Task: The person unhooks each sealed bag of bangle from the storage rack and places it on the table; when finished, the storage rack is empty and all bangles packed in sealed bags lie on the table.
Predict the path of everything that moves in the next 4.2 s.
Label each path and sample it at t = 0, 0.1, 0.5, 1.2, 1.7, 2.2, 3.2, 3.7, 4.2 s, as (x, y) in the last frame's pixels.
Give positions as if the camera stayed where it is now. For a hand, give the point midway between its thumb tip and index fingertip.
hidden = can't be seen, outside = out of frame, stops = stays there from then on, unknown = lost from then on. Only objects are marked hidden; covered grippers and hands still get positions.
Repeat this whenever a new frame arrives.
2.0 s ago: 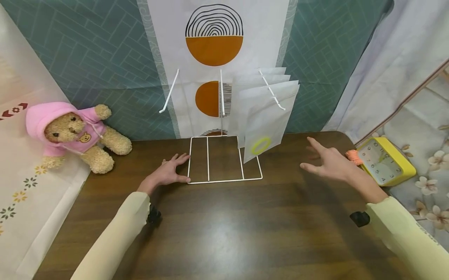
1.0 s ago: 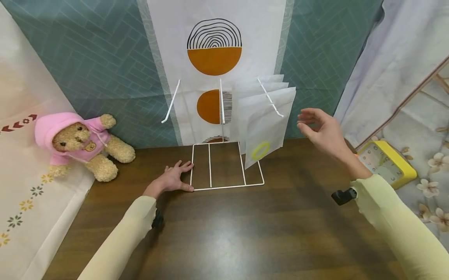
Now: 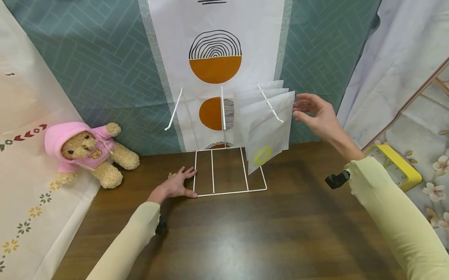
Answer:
sealed bag with yellow bangle: (270, 131) (270, 131) (269, 136) (273, 137) (273, 138) (274, 140) (276, 146) (280, 148) (283, 152)
right hand: (294, 105) (293, 104) (291, 107) (288, 110) (287, 110) (288, 110) (292, 114) (296, 116) (300, 118)

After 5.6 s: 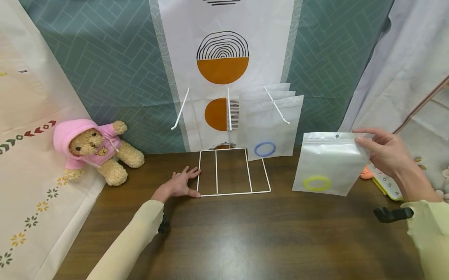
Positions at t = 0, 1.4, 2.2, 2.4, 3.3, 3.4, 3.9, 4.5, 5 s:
sealed bag with yellow bangle: (331, 163) (321, 161) (314, 167) (312, 169) stops
right hand: (354, 136) (332, 128) (320, 136) (318, 138) (317, 143) (317, 142) (318, 142) (320, 129) (312, 110)

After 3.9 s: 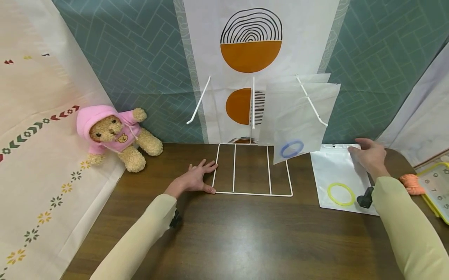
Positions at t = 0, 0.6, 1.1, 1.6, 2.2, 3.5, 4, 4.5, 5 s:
sealed bag with yellow bangle: (342, 177) (357, 193) stops
right hand: (355, 144) (360, 129) (355, 108) (349, 101) (344, 93) (335, 94) (331, 96) (323, 99) (320, 99)

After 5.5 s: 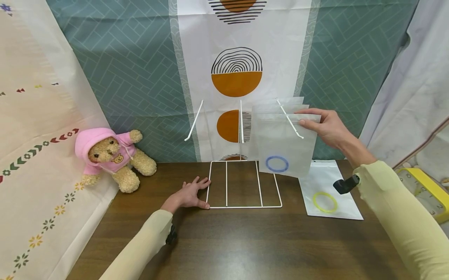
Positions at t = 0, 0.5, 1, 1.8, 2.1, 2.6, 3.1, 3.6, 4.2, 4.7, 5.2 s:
sealed bag with blue bangle: (287, 145) (288, 147) (291, 152) (297, 163) (300, 167) (305, 171) (318, 182) (333, 207) (355, 247) (352, 240) (352, 253)
right hand: (295, 118) (297, 119) (300, 123) (307, 132) (312, 136) (317, 140) (330, 151) (352, 181) (379, 220) (373, 205) (359, 207)

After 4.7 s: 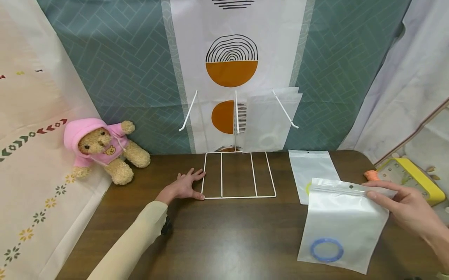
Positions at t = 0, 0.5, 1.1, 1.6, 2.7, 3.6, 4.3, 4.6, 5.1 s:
sealed bag with blue bangle: (342, 226) (342, 239) (342, 244) (343, 248) (344, 253) stops
right hand: (363, 193) (350, 195) (345, 201) (345, 205) (344, 211) (344, 210) (331, 177) (317, 152) (306, 119)

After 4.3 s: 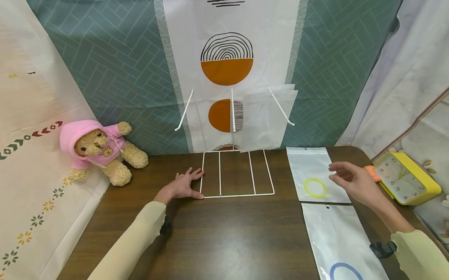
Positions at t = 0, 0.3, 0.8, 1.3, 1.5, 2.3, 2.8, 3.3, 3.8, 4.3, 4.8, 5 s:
sealed bag with white bangle: (267, 121) (267, 121) (267, 121) (267, 121) (267, 121) (268, 121) (269, 120) (269, 121) (268, 122) (270, 125) (273, 126) (275, 128)
right hand: (329, 173) (314, 148) (303, 116) (298, 100) (297, 98) (294, 98) (292, 98) (290, 99) (289, 97) (290, 97) (293, 98) (294, 99)

